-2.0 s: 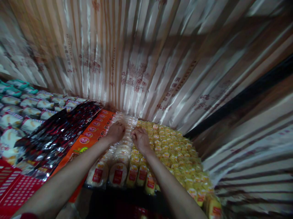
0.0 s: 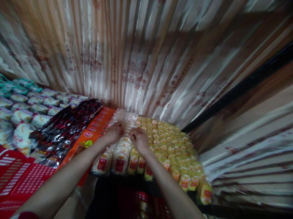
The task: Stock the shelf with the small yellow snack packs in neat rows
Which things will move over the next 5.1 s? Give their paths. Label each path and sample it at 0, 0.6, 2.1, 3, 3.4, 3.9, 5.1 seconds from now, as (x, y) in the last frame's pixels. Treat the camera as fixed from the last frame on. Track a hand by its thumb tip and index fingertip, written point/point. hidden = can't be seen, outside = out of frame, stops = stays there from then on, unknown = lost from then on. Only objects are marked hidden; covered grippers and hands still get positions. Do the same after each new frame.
left hand: (123, 133)/(124, 134) (123, 133)/(123, 134) (121, 141)/(121, 142) (119, 167)/(122, 166) (118, 178)/(124, 172) (105, 170)/(103, 159) (107, 167)/(104, 158)
right hand: (132, 136)/(130, 136) (130, 140)/(128, 143) (130, 144)/(129, 145) (124, 153)/(124, 154) (125, 152)/(123, 152) (108, 147)/(106, 144) (107, 148)/(106, 148)

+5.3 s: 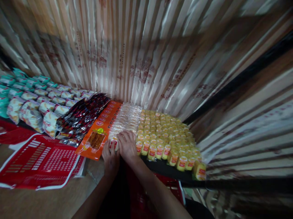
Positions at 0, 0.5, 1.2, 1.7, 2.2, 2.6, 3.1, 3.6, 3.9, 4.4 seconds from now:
right hand: (118, 141)/(116, 137) (141, 168)/(138, 156) (142, 166)/(142, 154) (153, 168)/(151, 155) (153, 166)/(153, 155) (155, 169)/(156, 156) (159, 167)/(160, 154) (162, 170)/(165, 157) (166, 176)/(166, 161) (171, 176)/(175, 162)

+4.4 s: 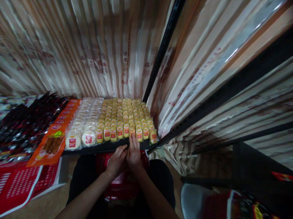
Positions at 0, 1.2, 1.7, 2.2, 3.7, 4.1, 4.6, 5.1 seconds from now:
small yellow snack pack: hidden hidden hidden (126, 163) (132, 155) (134, 154) (145, 143) (150, 140)
left hand: (124, 157)/(129, 151) (131, 159)/(132, 160) unknown

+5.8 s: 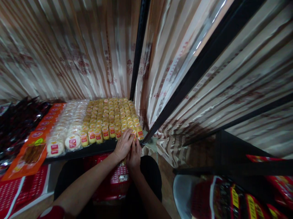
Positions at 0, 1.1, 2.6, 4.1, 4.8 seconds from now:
small yellow snack pack: hidden hidden (111, 149) (108, 136) (110, 135)
left hand: (132, 141)/(136, 136) (129, 124)/(132, 124) (108, 156)/(104, 156) (109, 142)/(112, 139) (111, 142)/(114, 138)
right hand: (129, 150)/(134, 140) (130, 153)/(132, 141) (113, 154)/(116, 145) (114, 147)/(111, 139) (128, 144)/(131, 135)

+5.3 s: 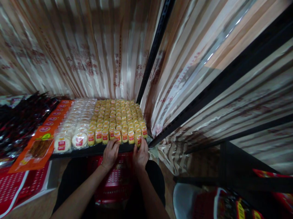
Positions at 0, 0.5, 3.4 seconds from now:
small yellow snack pack: (138, 139) (132, 141) (132, 135)
left hand: (118, 145)/(121, 143) (114, 149)/(119, 146) (137, 147)/(141, 144)
right hand: (138, 145)/(142, 137) (131, 147)/(134, 139) (138, 148)/(143, 139)

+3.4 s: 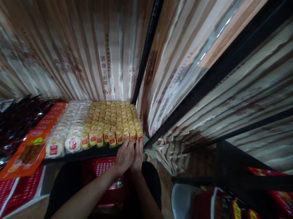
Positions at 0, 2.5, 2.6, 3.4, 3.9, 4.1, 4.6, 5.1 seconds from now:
small yellow snack pack: hidden hidden (106, 176) (101, 169) (94, 158) (88, 151) (84, 140) (84, 140)
left hand: (131, 149)/(135, 146) (110, 168)/(111, 166) (107, 170)/(109, 168) (98, 178)/(101, 168) (92, 159)/(92, 151) (85, 151)/(85, 146) (89, 143)/(87, 136) (89, 144)/(90, 138)
right hand: (132, 150)/(138, 140) (110, 164)/(111, 163) (110, 167)/(110, 165) (100, 173)/(101, 166) (95, 160)/(96, 153) (93, 159)/(94, 148) (98, 154)/(97, 142) (99, 154)/(98, 141)

